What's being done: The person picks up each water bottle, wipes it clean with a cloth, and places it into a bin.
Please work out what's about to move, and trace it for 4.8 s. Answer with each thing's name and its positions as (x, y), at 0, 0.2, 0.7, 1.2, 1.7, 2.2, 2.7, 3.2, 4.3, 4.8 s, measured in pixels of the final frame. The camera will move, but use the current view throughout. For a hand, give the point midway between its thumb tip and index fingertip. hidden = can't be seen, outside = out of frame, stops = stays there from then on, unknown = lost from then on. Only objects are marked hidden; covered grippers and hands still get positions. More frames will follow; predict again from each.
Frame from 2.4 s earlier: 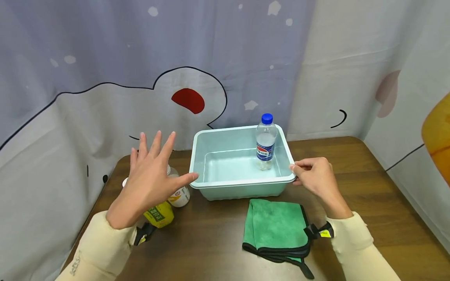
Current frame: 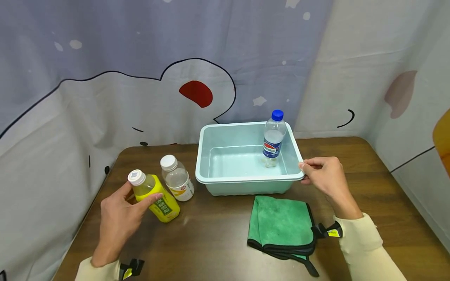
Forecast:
yellow-labeled bottle with white cap: (155, 197) (154, 198) (157, 203) (165, 206) (179, 206) (196, 205) (212, 203) (224, 203) (239, 204) (237, 205)
left hand: (153, 187) (152, 188) (155, 193) (162, 197) (174, 197) (190, 195) (207, 193) (221, 194) (238, 197) (238, 198)
right hand: (296, 164) (296, 164) (298, 164) (297, 164) (297, 164) (297, 164) (297, 164) (306, 158) (271, 228) (265, 233)

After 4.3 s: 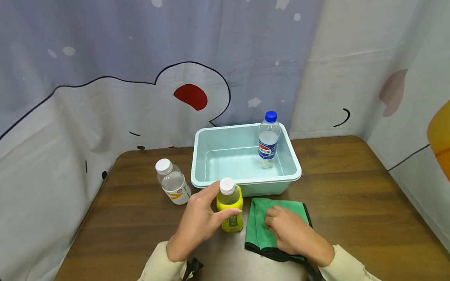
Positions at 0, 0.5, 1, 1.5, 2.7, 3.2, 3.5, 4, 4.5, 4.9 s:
green cloth with black trim: (278, 228) (275, 229) (272, 230) (268, 238) (244, 212) (248, 215) (250, 216) (253, 229) (258, 239) (263, 243)
left hand: (233, 199) (233, 200) (233, 199) (233, 200) (225, 195) (223, 197) (223, 197) (232, 198) stops
right hand: (268, 229) (262, 234) (252, 230) (251, 227) (239, 191) (242, 192) (244, 193) (246, 206) (248, 219) (252, 227)

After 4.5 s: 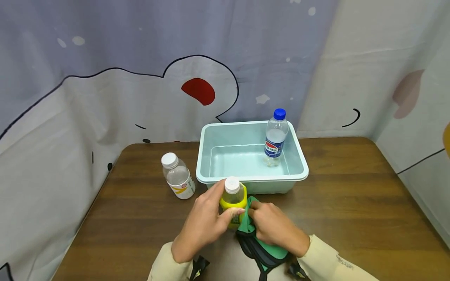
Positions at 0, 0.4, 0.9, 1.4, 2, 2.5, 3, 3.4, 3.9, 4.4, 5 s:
yellow-labeled bottle with white cap: (233, 203) (233, 204) (235, 206) (234, 208) (232, 208) (235, 209) (234, 210) (234, 210) (236, 207) (236, 209) (239, 211)
green cloth with black trim: (262, 238) (266, 242) (268, 239) (264, 221) (252, 214) (255, 234) (263, 244) (265, 246) (266, 225) (259, 209) (263, 230)
right hand: (252, 217) (255, 225) (255, 220) (259, 201) (248, 194) (250, 214) (256, 229) (255, 227) (260, 205) (252, 192) (263, 208)

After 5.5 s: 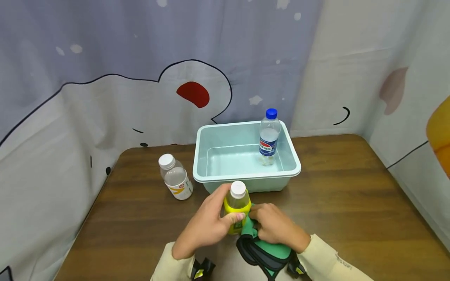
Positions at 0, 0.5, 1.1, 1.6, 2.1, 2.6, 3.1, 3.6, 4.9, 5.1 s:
yellow-labeled bottle with white cap: (238, 208) (233, 207) (230, 208) (232, 212) (232, 213) (232, 213) (232, 213) (232, 213) (226, 204) (225, 199)
green cloth with black trim: (264, 246) (258, 236) (260, 224) (256, 224) (265, 244) (273, 224) (273, 228) stops
left hand: (239, 199) (232, 195) (237, 201) (234, 206) (232, 210) (233, 209) (232, 209) (232, 209) (225, 196) (225, 193)
right hand: (255, 223) (251, 219) (253, 205) (250, 201) (255, 224) (260, 216) (251, 226) (259, 227) (293, 160) (294, 161)

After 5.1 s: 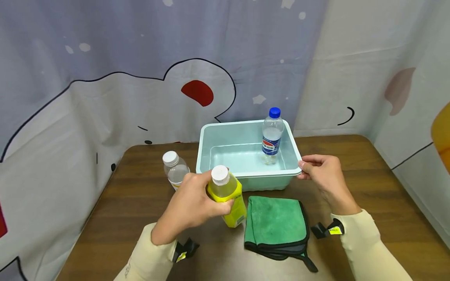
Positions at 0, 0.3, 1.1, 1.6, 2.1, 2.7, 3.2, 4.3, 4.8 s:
yellow-labeled bottle with white cap: (227, 197) (228, 189) (224, 166) (227, 154) (225, 144) (225, 138) (226, 134) (227, 132) (225, 130)
left hand: (227, 190) (225, 185) (222, 161) (226, 147) (223, 134) (223, 128) (225, 125) (226, 122) (224, 120)

